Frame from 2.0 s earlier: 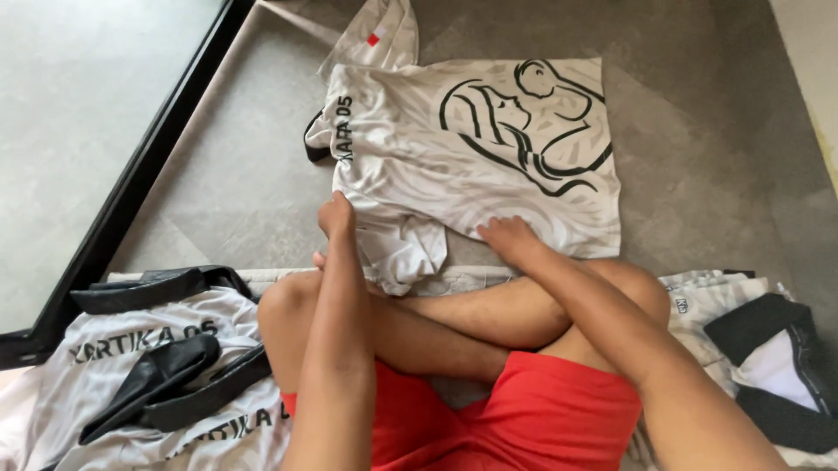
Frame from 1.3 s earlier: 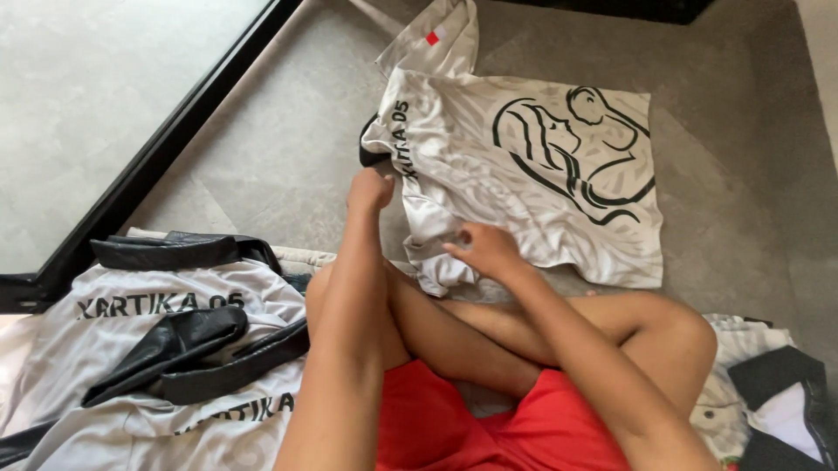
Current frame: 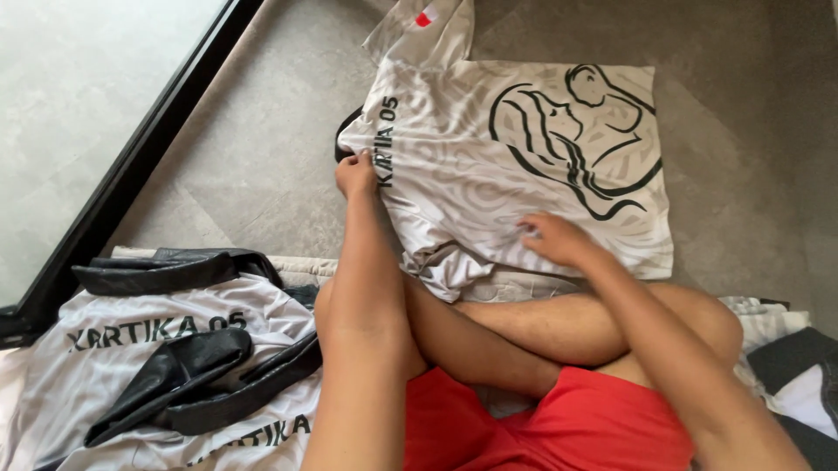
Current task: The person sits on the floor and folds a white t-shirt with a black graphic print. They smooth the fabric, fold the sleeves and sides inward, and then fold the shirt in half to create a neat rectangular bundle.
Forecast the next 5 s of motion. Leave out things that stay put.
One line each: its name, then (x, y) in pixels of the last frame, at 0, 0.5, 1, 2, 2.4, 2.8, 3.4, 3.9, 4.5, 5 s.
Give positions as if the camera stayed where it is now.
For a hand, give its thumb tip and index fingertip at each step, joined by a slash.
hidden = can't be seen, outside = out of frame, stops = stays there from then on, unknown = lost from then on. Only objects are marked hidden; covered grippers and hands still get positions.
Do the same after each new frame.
white long-sleeved shirt with black graphic print: (504, 160) (506, 164) (524, 171) (513, 170) (522, 171) (535, 168) (524, 165) (516, 164) (526, 174) (526, 169)
left hand: (365, 152)/(361, 158) (459, 185)/(457, 174) (477, 236)/(466, 227) (381, 204)/(373, 208) (394, 190)/(391, 199) (388, 191)/(380, 199) (445, 189)/(438, 181) (473, 230)/(462, 227) (459, 193)/(454, 189) (400, 193)/(376, 194)
right hand: (525, 244)/(516, 226) (634, 229)/(645, 223) (589, 257)/(582, 245) (592, 230)/(595, 224) (535, 265)/(531, 245) (483, 248)/(482, 248) (634, 211)/(647, 206) (644, 215)/(650, 216) (675, 193)/(689, 183) (506, 234)/(499, 226)

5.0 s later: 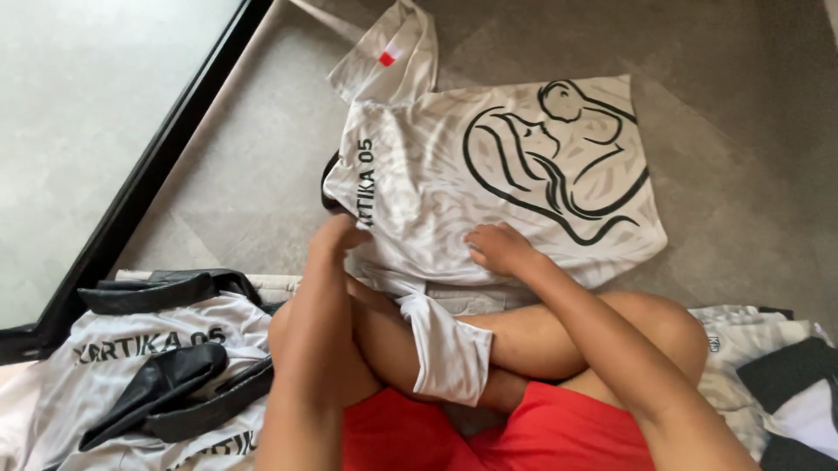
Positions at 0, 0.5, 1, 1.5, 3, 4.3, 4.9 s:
white long-sleeved shirt with black graphic print: (487, 186) (472, 176) (448, 152) (441, 145) (457, 153) (478, 171) (471, 178)
left hand: (364, 215)/(346, 216) (367, 208)/(363, 210) (347, 186)/(345, 183) (331, 177)/(332, 180) (317, 173)/(317, 177) (329, 216)/(310, 198) (404, 241)/(392, 219)
right hand: (469, 250)/(465, 242) (422, 162)/(413, 147) (378, 101)/(378, 85) (361, 115)/(356, 100) (409, 193)/(409, 161) (468, 282)/(466, 267) (622, 242)/(639, 242)

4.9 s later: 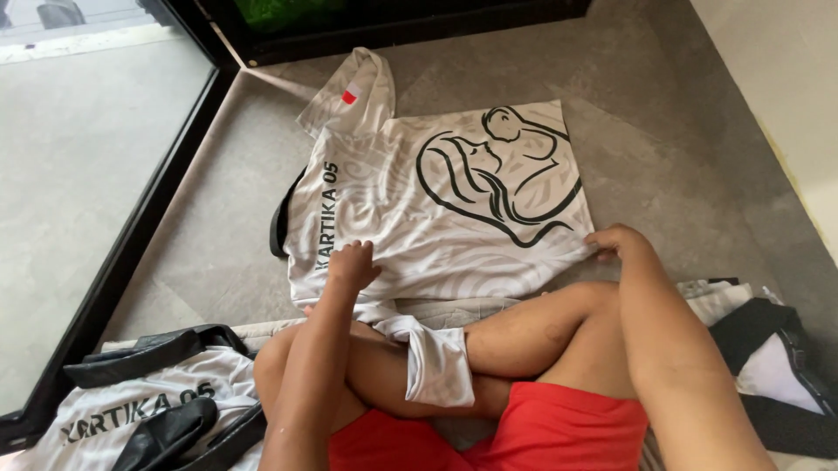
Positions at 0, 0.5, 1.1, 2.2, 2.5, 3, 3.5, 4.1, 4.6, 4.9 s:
white long-sleeved shirt with black graphic print: (435, 204) (430, 209) (433, 207) (430, 185) (425, 170) (424, 152) (426, 150) stops
left hand: (380, 269)/(367, 251) (372, 277)/(356, 266) (374, 279)/(359, 267) (387, 202)/(370, 182) (382, 175)/(363, 156) (381, 134)/(363, 127) unknown
right hand: (582, 241)/(598, 240) (572, 228)/(580, 229) (574, 262)/(590, 258) (485, 195)/(505, 172) (481, 165)/(495, 141) (474, 128)/(487, 110) unknown

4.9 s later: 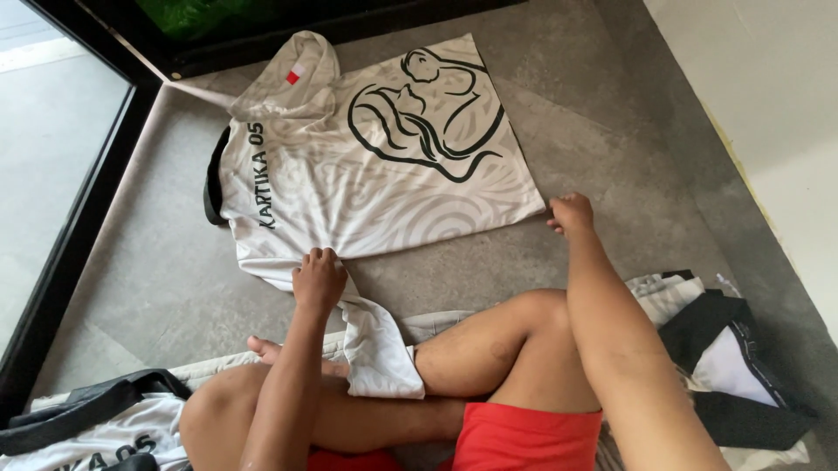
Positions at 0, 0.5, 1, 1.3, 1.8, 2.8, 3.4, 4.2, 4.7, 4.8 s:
white long-sleeved shirt with black graphic print: (372, 157) (370, 163) (371, 163) (359, 165) (356, 168) (355, 176) (369, 161) (376, 160) (374, 176) (369, 183)
left hand: (341, 268)/(333, 261) (342, 269)/(335, 260) (346, 274)/(338, 266) (271, 262)/(259, 257) (257, 251)/(235, 250) (248, 276)/(243, 277) (358, 276)/(359, 267) (347, 279)/(349, 266) (347, 290)/(343, 275) (338, 294)/(331, 281)
right hand: (551, 205)/(556, 203) (536, 203)/(543, 205) (548, 202)/(558, 190) (441, 191)/(435, 181) (343, 347)/(326, 341) (339, 341)/(336, 332) (543, 223)/(555, 221) (543, 212)/(550, 202) (540, 205)/(545, 195) (502, 206)/(504, 194)

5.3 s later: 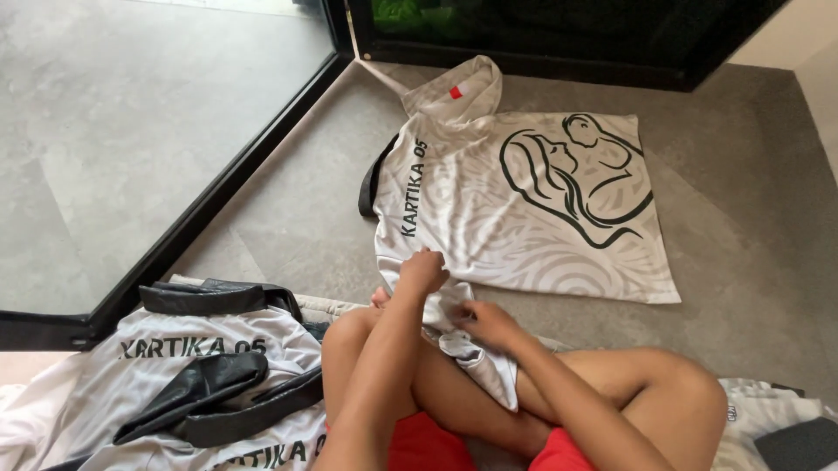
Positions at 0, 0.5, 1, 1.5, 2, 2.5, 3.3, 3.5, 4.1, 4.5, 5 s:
left hand: (447, 271)/(440, 263) (429, 265)/(421, 252) (423, 254)/(406, 247) (434, 266)/(427, 260) (443, 272)/(438, 258) (471, 307)/(455, 295) (458, 275)/(456, 264) (449, 279)/(446, 269) (440, 281)/(435, 273) (438, 278)/(433, 275) (395, 261)/(391, 263)
right hand: (456, 320)/(454, 313) (457, 323)/(458, 306) (474, 315)/(468, 301) (562, 294)/(564, 287) (564, 291)/(565, 281) (522, 308)/(528, 307) (467, 343)/(469, 344) (463, 352)/(461, 332) (485, 393)/(474, 335) (504, 346)/(492, 296) (504, 330)/(497, 315)

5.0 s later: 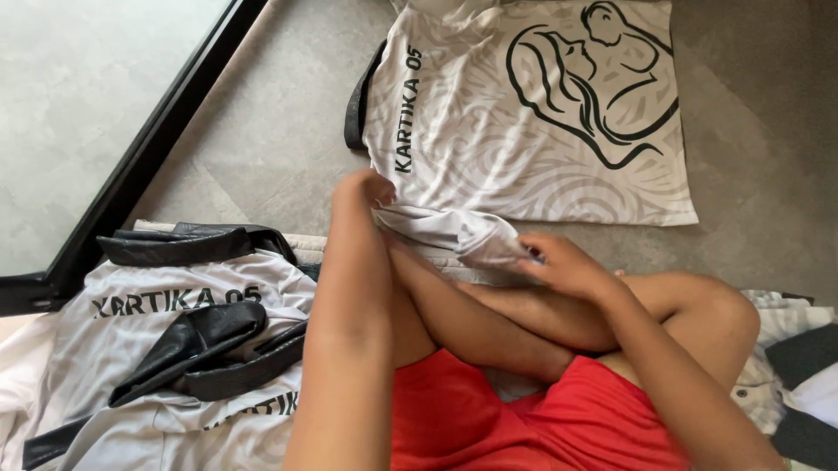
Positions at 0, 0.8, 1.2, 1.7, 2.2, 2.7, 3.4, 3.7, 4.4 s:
white long-sleeved shirt with black graphic print: (519, 111) (519, 109) (515, 106) (513, 106) (515, 106) (514, 123) (506, 116) (500, 110) (500, 103)
left hand: (388, 192)/(383, 194) (392, 195)/(377, 200) (387, 205)/(368, 194) (385, 191)/(364, 175) (427, 195)/(418, 183) (459, 186)/(452, 174) (491, 171)/(482, 159) (491, 171)/(482, 149) (496, 160)/(468, 129)
right hand: (519, 263)/(509, 246) (477, 203)/(483, 190) (462, 199)/(475, 193) (482, 201)/(487, 194) (479, 215)/(482, 209) (479, 185)/(480, 177) (446, 63)/(455, 62) (459, 15)/(462, 22) outside

